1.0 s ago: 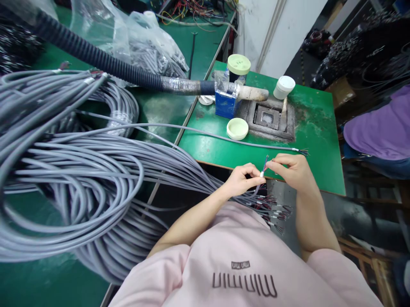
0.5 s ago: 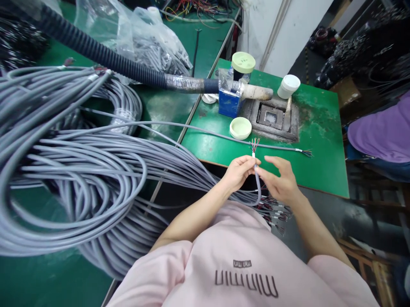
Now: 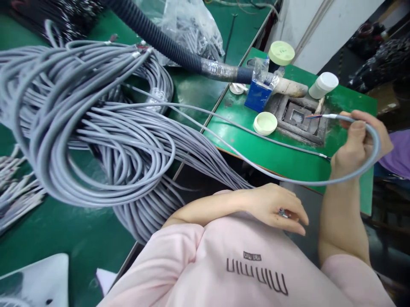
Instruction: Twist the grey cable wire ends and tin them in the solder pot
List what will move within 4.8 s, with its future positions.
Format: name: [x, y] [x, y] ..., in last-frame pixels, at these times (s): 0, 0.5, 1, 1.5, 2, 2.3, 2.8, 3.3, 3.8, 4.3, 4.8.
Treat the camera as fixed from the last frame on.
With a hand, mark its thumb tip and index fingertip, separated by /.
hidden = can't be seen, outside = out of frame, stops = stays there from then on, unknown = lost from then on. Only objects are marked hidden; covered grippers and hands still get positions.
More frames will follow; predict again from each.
grey cable with stripped wire ends: [343, 118] [285, 113] [284, 113] [328, 106] [325, 106] [333, 106] [288, 166] [288, 179] [287, 180] hidden hidden
grey cable with stripped wire ends: [282, 144] [282, 144] [282, 144] [282, 144] [282, 144] [282, 144] [282, 144] [282, 144] [282, 144] [288, 147] [305, 177]
left hand: [303, 238]/[307, 237] [283, 175]/[281, 174] [283, 174]/[280, 174] [282, 174]/[280, 174] [282, 174]/[280, 174] [284, 179]/[281, 179] [296, 167]/[295, 172] [301, 182]/[287, 190] [298, 183]/[286, 192] [297, 163]/[295, 156] [302, 180]/[296, 179]
right hand: [356, 123]/[353, 111] [291, 111]/[287, 108] [285, 112]/[281, 109] [334, 104]/[328, 102] [325, 105]/[319, 106] [335, 106]/[328, 104] [297, 191]/[293, 185] [287, 192]/[282, 192] [286, 193]/[281, 195] [297, 225]/[294, 228] [331, 182]/[319, 171]

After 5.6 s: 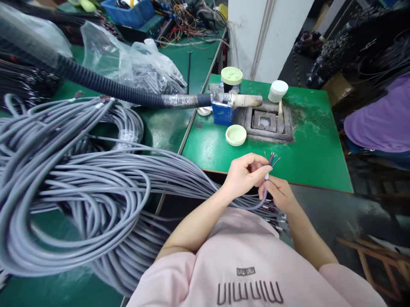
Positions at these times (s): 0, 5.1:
grey cable with stripped wire ends: [266, 179] [289, 170]
right hand: [264, 181]/[257, 188] [280, 157]/[280, 160]

